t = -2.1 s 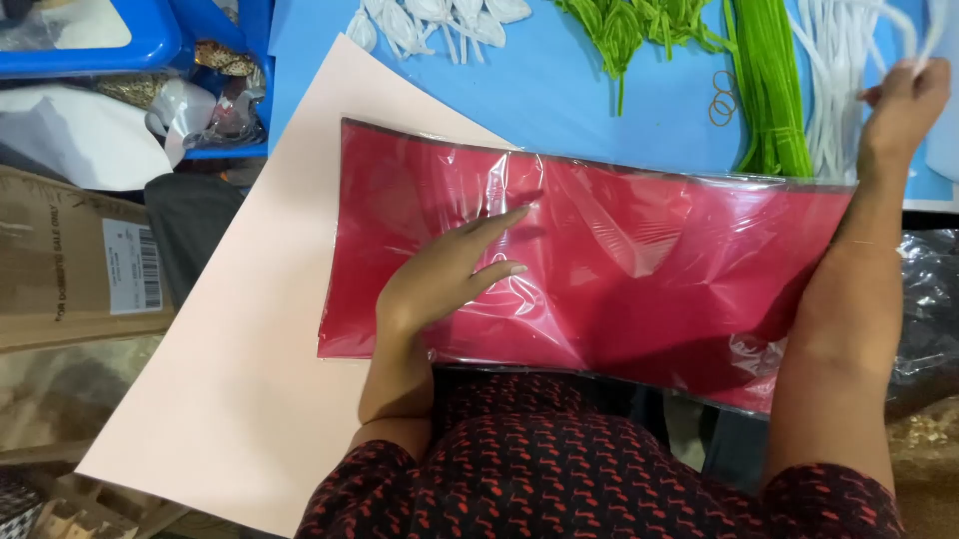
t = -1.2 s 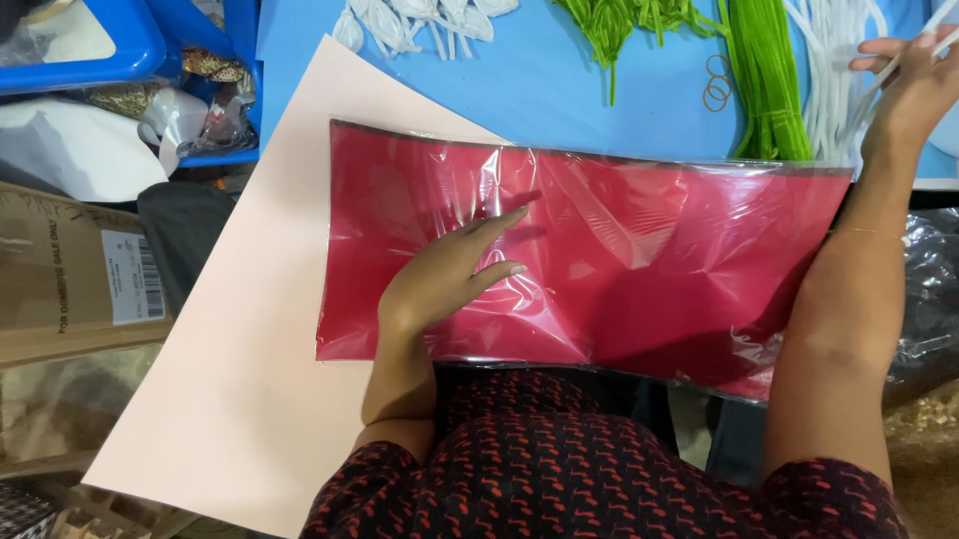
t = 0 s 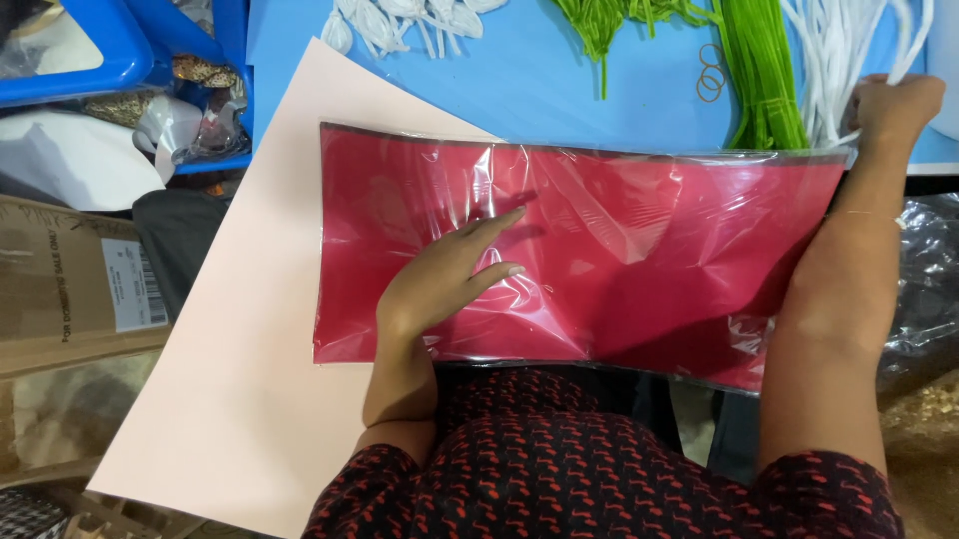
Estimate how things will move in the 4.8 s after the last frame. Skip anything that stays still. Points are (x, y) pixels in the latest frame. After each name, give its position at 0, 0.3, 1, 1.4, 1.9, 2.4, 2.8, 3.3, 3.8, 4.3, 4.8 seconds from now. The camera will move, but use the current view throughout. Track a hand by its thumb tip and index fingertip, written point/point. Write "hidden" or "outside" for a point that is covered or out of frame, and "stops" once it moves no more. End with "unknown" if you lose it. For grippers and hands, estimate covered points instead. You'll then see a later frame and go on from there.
white pipe cleaner: (901, 66) (935, 39) (904, 66) (904, 71) (882, 78) (832, 95) (502, 213) (767, 285) (506, 261) (510, 236) (497, 249)
white pipe cleaner: hidden hidden hidden hidden hidden hidden (380, 308) (709, 340) (547, 328) (447, 343) (541, 309)
white pipe cleaner: hidden hidden hidden hidden hidden hidden (457, 265) (372, 296) (451, 417) stops
left hand: (518, 265)/(537, 211) (516, 267)/(530, 207) (515, 271)/(525, 219) (514, 273)/(523, 218) (541, 280)/(551, 215) (566, 258)/(569, 179) (508, 208)/(525, 198) (433, 185)/(450, 163) (485, 194)/(504, 164) (504, 213)/(520, 166) (483, 201)/(498, 157)
right hand: (859, 103)/(871, 101) (928, 37)/(894, 40) (881, 91)/(893, 91) (879, 107)/(881, 113) unknown

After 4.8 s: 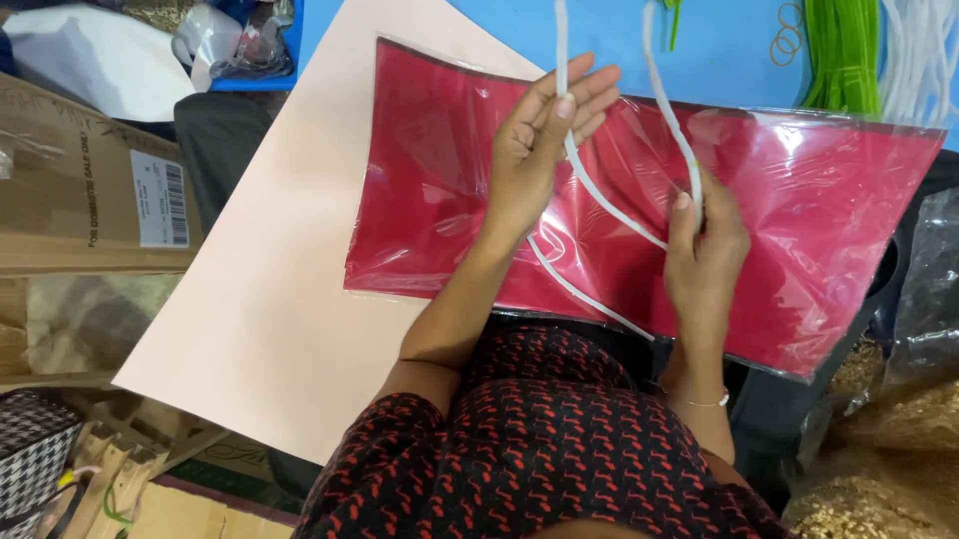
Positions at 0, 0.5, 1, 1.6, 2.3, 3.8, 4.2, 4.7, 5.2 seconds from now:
white pipe cleaner: (574, 162) (562, 160) (553, 171) (622, 244) (632, 178) (568, 165) (565, 173) (566, 176) (581, 176)
white pipe cleaner: (689, 157) (559, 265) stops
left hand: (571, 104)/(590, 62) (553, 95)/(572, 56) (557, 96)/(570, 58) (632, 144)/(658, 119) (639, 147)/(664, 111) (546, 120)/(539, 149) (534, 131)/(537, 169) (542, 152)/(549, 197) (565, 158)/(578, 199)
right hand: (682, 195)/(695, 157) (584, 242)/(580, 224) (608, 255)/(588, 236) (663, 155)/(657, 155) (640, 148)/(646, 147) (602, 210)/(608, 214) (600, 217)/(621, 221) (615, 212)/(628, 209) (619, 220)/(615, 217)

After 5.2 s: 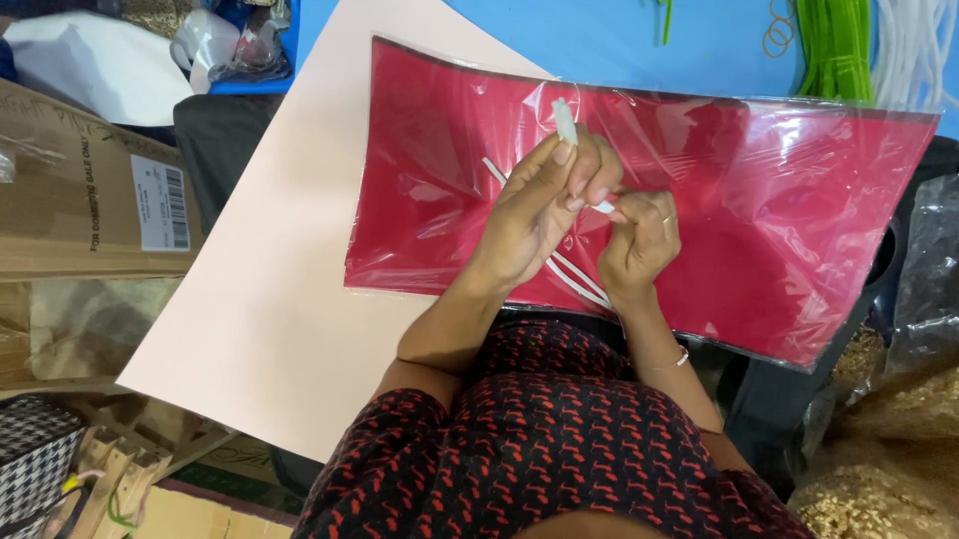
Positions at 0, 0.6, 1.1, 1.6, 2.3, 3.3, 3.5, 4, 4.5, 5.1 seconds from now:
white pipe cleaner: (578, 168) (561, 156) (608, 141) (595, 139) (636, 163) (634, 154) (629, 152) (631, 150) (627, 143) (624, 142)
left hand: (561, 148)/(575, 188) (547, 125)/(575, 144) (596, 123)/(613, 83) (597, 130)/(603, 88) (635, 147)/(653, 108) (632, 144)/(654, 123) (629, 142)/(649, 124) (631, 154)/(653, 136) (631, 146)/(650, 133) (628, 139)/(653, 143)
right hand: (617, 213)/(613, 210) (580, 212)/(578, 218) (608, 202)/(611, 215) (604, 211)/(601, 226) (633, 179)/(636, 184) (624, 175)/(615, 192) (624, 175)/(619, 187) (619, 171)/(622, 177) (613, 169)/(615, 183) (616, 162)/(639, 149)

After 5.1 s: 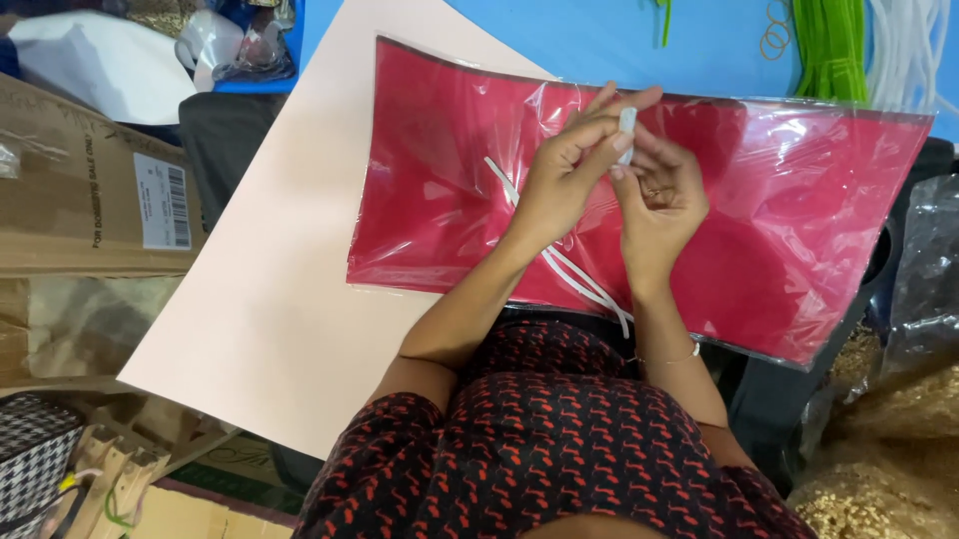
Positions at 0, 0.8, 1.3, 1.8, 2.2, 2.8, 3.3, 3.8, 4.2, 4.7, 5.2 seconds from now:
white pipe cleaner: (625, 141) (631, 149) (632, 190) (690, 170) (683, 181) (653, 187) (646, 180) (655, 201) (637, 212) (625, 188) (621, 134)
left hand: (630, 138)/(654, 141) (632, 157)/(652, 169) (627, 190)/(633, 190) (664, 188)/(668, 172) (652, 202)/(664, 204) (639, 215)/(656, 221) (641, 212)/(663, 190) (643, 230)/(668, 221) (628, 241)/(654, 229) (620, 207)/(648, 207) (627, 156)/(651, 138)
right hand: (617, 161)/(640, 148) (625, 169)/(625, 171) (633, 191)/(640, 197) (676, 169)/(696, 146) (668, 186)/(691, 160) (647, 187)/(671, 150) (694, 161)/(692, 147) (675, 179)/(678, 167) (651, 184)/(658, 182) (653, 165)/(651, 176) (647, 169)/(650, 165)

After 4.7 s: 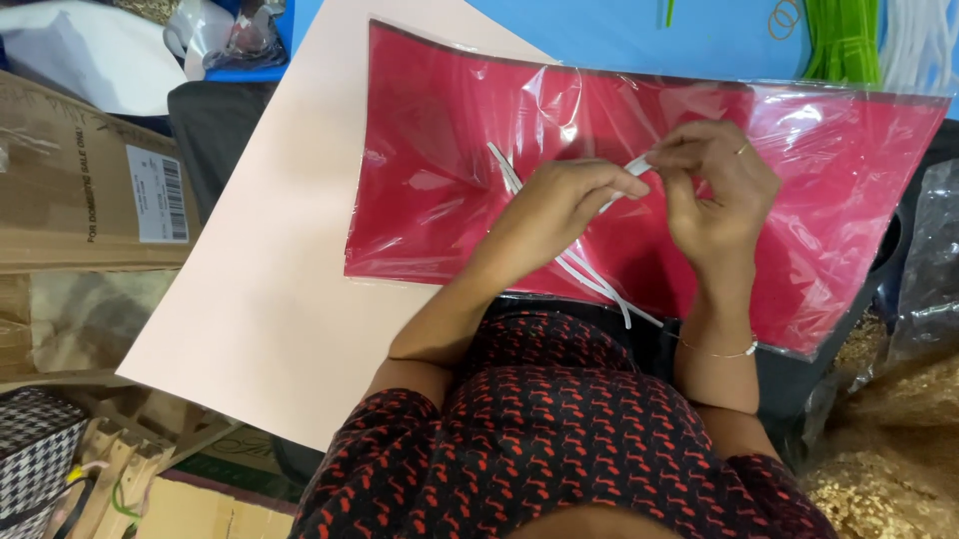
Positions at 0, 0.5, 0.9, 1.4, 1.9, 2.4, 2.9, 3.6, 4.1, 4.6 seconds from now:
white pipe cleaner: (626, 174) (623, 117) (632, 137) (630, 141) (559, 91) (540, 90) (588, 102) (419, 55) (480, 70) (467, 63)
white pipe cleaner: (568, 253) (568, 253) (568, 253) (568, 253) (568, 253) (619, 185) (592, 194) (457, 138) (499, 177) (504, 180)
left hand: (622, 194)/(650, 194) (629, 140)/(654, 121) (632, 166)/(658, 149) (621, 162)/(656, 146) (557, 122)/(584, 94) (543, 109)/(560, 86) (592, 120)/(602, 108) (428, 58)/(436, 40) (491, 82)/(501, 74) (478, 75)/(486, 60)
right hand: (655, 149)/(654, 161) (649, 154)/(652, 149) (627, 172)/(632, 164) (613, 174)/(627, 182) (535, 234)/(548, 203) (624, 163)/(628, 164) (601, 212)/(577, 211) (721, 274)/(693, 267) (570, 265)/(551, 258) (551, 284)/(536, 272)

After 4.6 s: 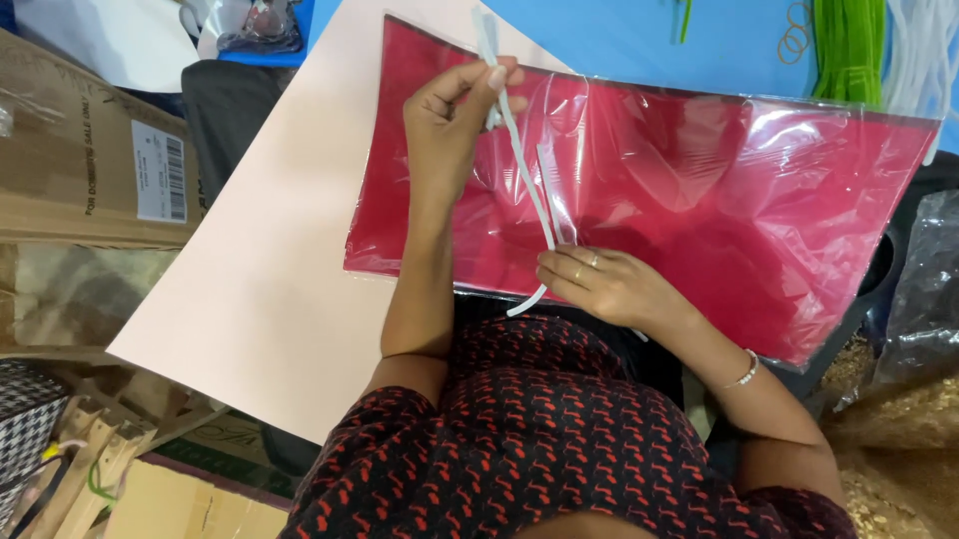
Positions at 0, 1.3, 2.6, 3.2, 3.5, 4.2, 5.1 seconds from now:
white pipe cleaner: (490, 63) (638, 138) (635, 121) (629, 126) (637, 125) (555, 74) (580, 102)
white pipe cleaner: (527, 177) (623, 240) (649, 178) (643, 165) (644, 175) (602, 157) (625, 171)
left hand: (500, 75)/(509, 62) (634, 176)/(650, 168) (650, 158)/(655, 135) (641, 151)/(649, 133) (637, 148)/(646, 143) (555, 109)/(570, 95) (581, 138)/(594, 129)
right hand: (554, 287)/(540, 274) (657, 168)/(670, 156) (658, 169)/(671, 178) (643, 172)/(630, 178) (631, 182)/(632, 177) (642, 200)/(655, 205) (681, 174)/(686, 179)

